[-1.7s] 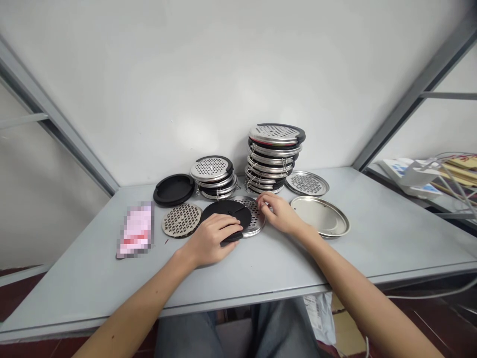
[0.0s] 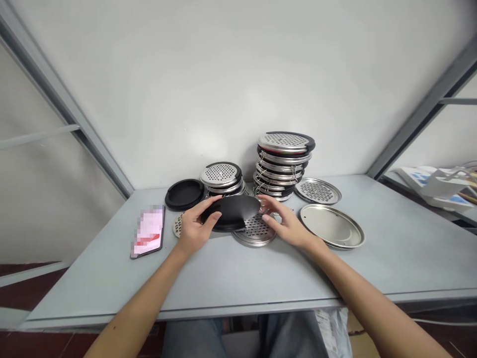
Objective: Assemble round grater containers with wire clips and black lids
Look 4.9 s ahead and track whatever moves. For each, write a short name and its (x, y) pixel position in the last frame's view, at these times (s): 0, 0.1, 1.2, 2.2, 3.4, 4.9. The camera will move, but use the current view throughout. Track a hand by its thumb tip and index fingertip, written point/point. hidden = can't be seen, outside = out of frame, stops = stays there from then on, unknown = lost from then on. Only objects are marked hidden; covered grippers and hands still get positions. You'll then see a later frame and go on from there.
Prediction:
black round lid: (232, 212) (234, 216) (247, 212) (179, 202) (183, 193) (186, 192)
left hand: (219, 212)/(219, 197) (218, 208)/(219, 196) (242, 242)/(242, 232) (187, 213)/(184, 210) (189, 206)/(187, 203) (192, 201)/(192, 195)
right hand: (263, 216)/(258, 199) (262, 215)/(257, 211) (273, 200)/(269, 207) (265, 207)/(259, 213) (263, 211)/(257, 216) (261, 214)/(256, 218)

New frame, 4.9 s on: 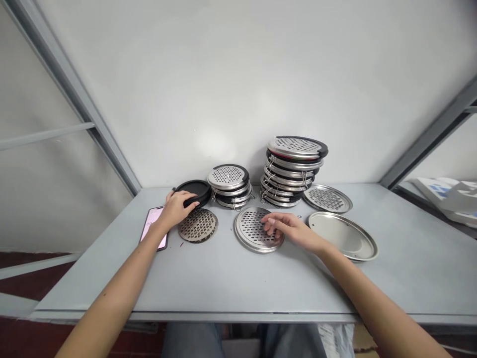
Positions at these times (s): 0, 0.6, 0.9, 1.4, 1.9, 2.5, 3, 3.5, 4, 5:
left hand: (198, 202)/(198, 196) (250, 238)/(253, 237) (249, 256)/(254, 235) (247, 243)/(252, 229) (247, 254)/(251, 227) (249, 248)/(246, 221) (251, 240)/(246, 218) (251, 240)/(246, 218) (251, 238)/(245, 218) (252, 243)/(246, 218)
right hand: (268, 219)/(262, 223) (273, 213)/(270, 215) (269, 221)/(265, 214) (271, 216)/(267, 214) (263, 250)/(259, 214) (264, 251)/(255, 228) (264, 241)/(257, 224) (264, 241)/(255, 224) (263, 240)/(255, 223) (261, 246)/(254, 226)

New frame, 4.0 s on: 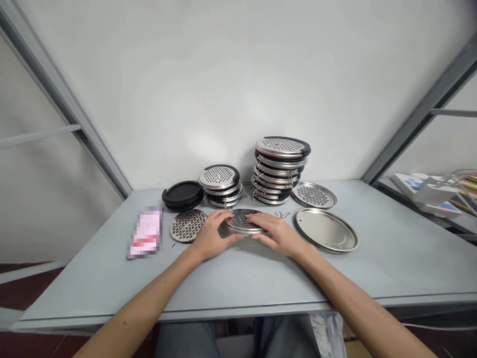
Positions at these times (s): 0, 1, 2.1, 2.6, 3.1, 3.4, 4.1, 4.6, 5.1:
right hand: (252, 236)/(244, 220) (250, 242)/(244, 223) (254, 233)/(246, 220) (254, 232)/(246, 221) (253, 233)/(245, 222) (253, 235)/(245, 224) (248, 240)/(239, 228) (247, 242)/(240, 230) (254, 233)/(245, 223)

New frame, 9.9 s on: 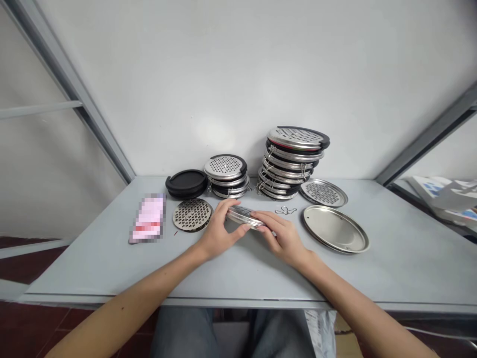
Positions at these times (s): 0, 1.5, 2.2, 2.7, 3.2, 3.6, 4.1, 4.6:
left hand: (246, 225)/(241, 204) (238, 227)/(239, 207) (240, 226)/(243, 213) (242, 227)/(245, 216) (247, 230)/(249, 218) (250, 230)/(251, 214) (247, 237)/(248, 214) (242, 254)/(239, 202)
right hand: (260, 228)/(250, 217) (264, 223)/(257, 215) (262, 228)/(252, 219) (262, 227)/(252, 218) (256, 233)/(246, 219) (257, 230)/(249, 219) (254, 236)/(245, 223) (251, 255)/(246, 216)

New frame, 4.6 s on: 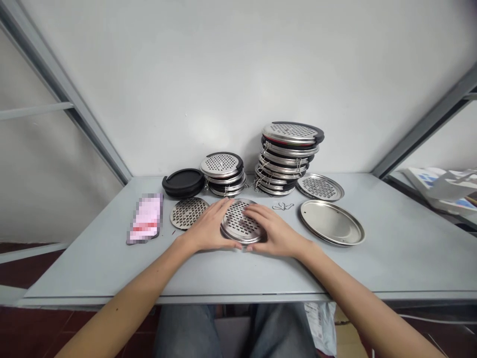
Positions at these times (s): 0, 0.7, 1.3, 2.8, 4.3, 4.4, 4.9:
perforated steel grater cover: (243, 221) (245, 214) (252, 228) (240, 214) (238, 215) (239, 214) (247, 207)
perforated steel grater base: (243, 224) (245, 217) (252, 231) (240, 217) (238, 219) (240, 219) (242, 226)
left hand: (239, 251)/(235, 199) (241, 240)/(234, 196) (244, 259)/(244, 208) (242, 239)/(244, 223) (244, 237)/(246, 221) (244, 236)/(247, 220) (240, 225)/(237, 198)
right hand: (248, 252)/(243, 213) (253, 240)/(255, 194) (259, 208)/(258, 207) (252, 236)/(244, 221) (254, 234)/(246, 221) (255, 233)/(247, 220) (264, 217)/(257, 207)

